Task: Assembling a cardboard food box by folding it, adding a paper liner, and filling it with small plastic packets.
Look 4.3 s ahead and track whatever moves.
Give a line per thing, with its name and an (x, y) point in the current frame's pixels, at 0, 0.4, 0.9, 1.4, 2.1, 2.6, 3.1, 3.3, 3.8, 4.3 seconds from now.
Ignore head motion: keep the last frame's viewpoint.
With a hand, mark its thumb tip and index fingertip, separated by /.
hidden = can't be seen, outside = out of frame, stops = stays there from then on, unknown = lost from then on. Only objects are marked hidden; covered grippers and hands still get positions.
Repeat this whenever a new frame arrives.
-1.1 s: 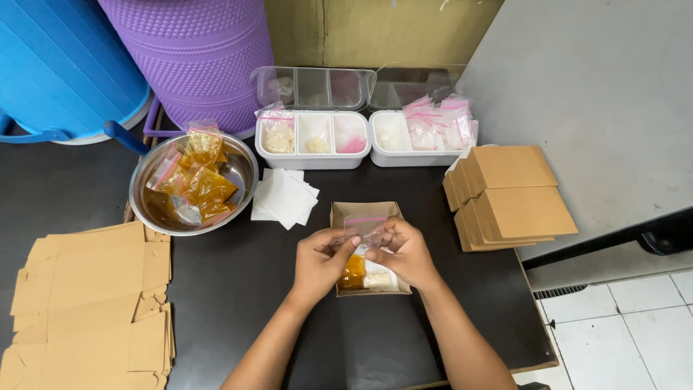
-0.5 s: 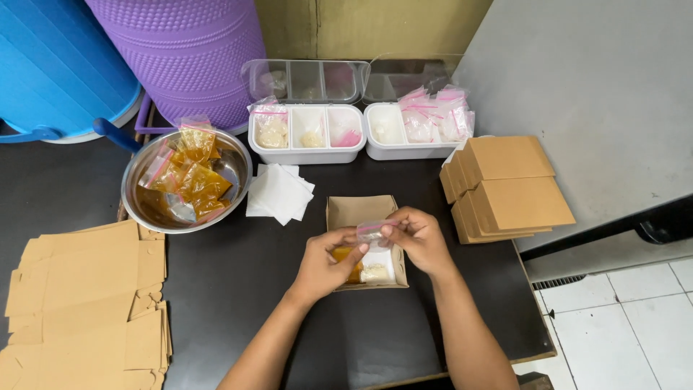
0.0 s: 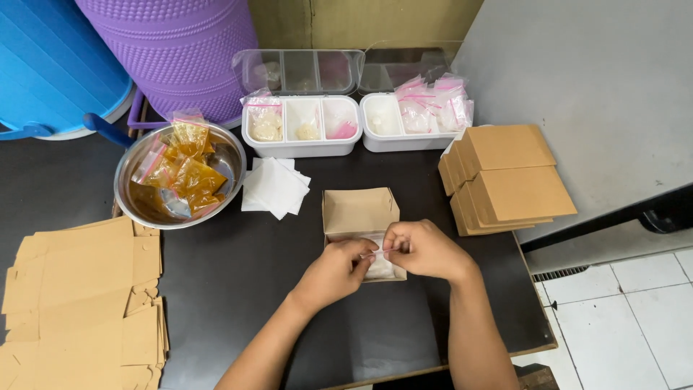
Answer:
brown cardboard food box: (363, 234) (363, 234) (363, 236) (360, 228) (358, 218) (357, 216) (363, 217) (356, 211) (349, 206) (349, 207)
small clear packet with pink zip: (377, 256) (375, 253) (363, 245) (363, 245) (363, 245) hidden hidden hidden hidden hidden
left hand: (368, 258)/(377, 248) (366, 250)/(371, 248) (327, 217)/(320, 204) (323, 214)/(317, 198) (310, 223)/(318, 189) (301, 224)/(318, 199) (372, 272)/(372, 262) (368, 256)/(368, 242) (369, 241)/(351, 234) (365, 241)/(350, 235)
right hand: (390, 256)/(390, 252) (391, 247)/(388, 245) (414, 209)/(404, 205) (393, 204)/(395, 196) (399, 216)/(391, 186) (408, 223)/(388, 191) (383, 236)/(383, 203) (373, 231)/(380, 199) (373, 236)/(376, 202) (374, 241)/(376, 203)

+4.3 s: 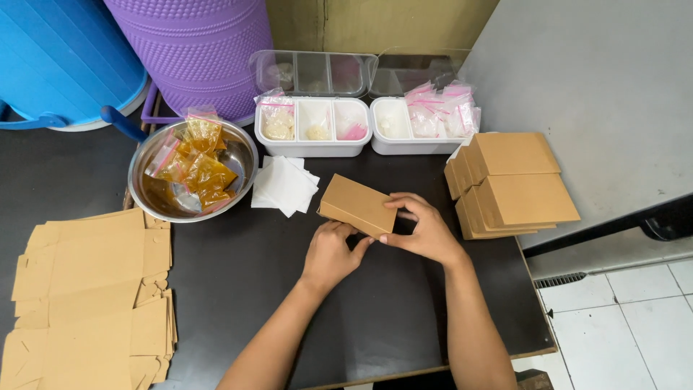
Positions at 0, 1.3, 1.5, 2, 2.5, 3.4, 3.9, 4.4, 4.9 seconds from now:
brown cardboard food box: (358, 207) (375, 205) (375, 205) (375, 205) (377, 203) (370, 203) (369, 202) (418, 274) (517, 272)
left hand: (373, 241)/(358, 234) (338, 227)/(340, 226) (340, 225)/(340, 225) (346, 226)/(344, 224) (342, 224)/(343, 219) (347, 222)/(351, 211) (354, 219)/(335, 198) (413, 320)/(397, 303) (493, 299)/(480, 290)
right hand: (382, 241)/(385, 204) (360, 222)/(361, 206) (358, 222)/(359, 207) (359, 221)/(364, 203) (360, 219)/(367, 199) (400, 199)/(397, 189) (380, 213)/(403, 185) (431, 276)/(452, 251) (555, 283)/(553, 274)

